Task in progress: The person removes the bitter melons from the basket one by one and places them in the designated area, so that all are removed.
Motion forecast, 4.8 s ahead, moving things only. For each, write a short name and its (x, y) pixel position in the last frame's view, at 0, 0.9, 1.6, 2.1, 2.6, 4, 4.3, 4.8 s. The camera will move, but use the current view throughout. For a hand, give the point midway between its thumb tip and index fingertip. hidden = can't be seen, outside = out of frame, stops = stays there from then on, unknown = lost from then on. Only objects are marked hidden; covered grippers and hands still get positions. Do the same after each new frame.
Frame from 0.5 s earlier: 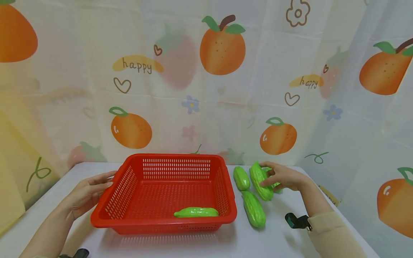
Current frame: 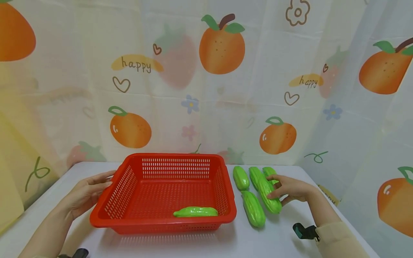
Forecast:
green bitter melon: (269, 196) (272, 208) stops
right hand: (262, 187) (265, 198) (267, 200) (267, 200) (266, 201) (262, 181) (256, 173) (240, 170)

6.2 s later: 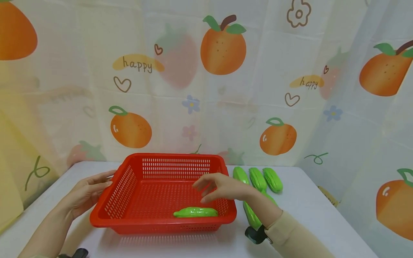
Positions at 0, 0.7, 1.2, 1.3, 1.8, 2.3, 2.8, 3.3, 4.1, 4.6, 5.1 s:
green bitter melon: (196, 212) (196, 212) (196, 212) (196, 212) (196, 213) (195, 212) (192, 210) (190, 203) (193, 184) (197, 178) (207, 171)
right hand: (193, 194) (184, 201) (183, 207) (183, 208) (186, 213) (187, 214) (185, 209) (182, 200) (185, 177) (190, 170) (201, 163)

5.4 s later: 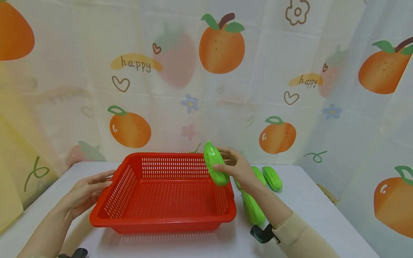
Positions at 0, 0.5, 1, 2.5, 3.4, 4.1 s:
green bitter melon: (216, 164) (232, 165) (243, 169) (279, 177) (292, 193) (293, 203)
right hand: (210, 157) (227, 157) (238, 161) (271, 169) (284, 184) (284, 194)

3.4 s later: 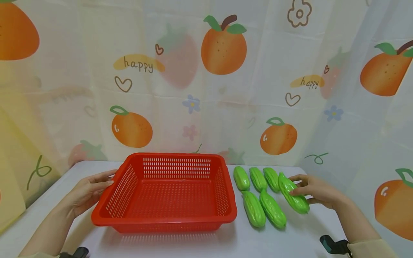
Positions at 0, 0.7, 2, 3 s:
green bitter melon: (293, 194) (294, 204) (294, 211) (293, 211)
right hand: (285, 185) (285, 195) (285, 202) (284, 202)

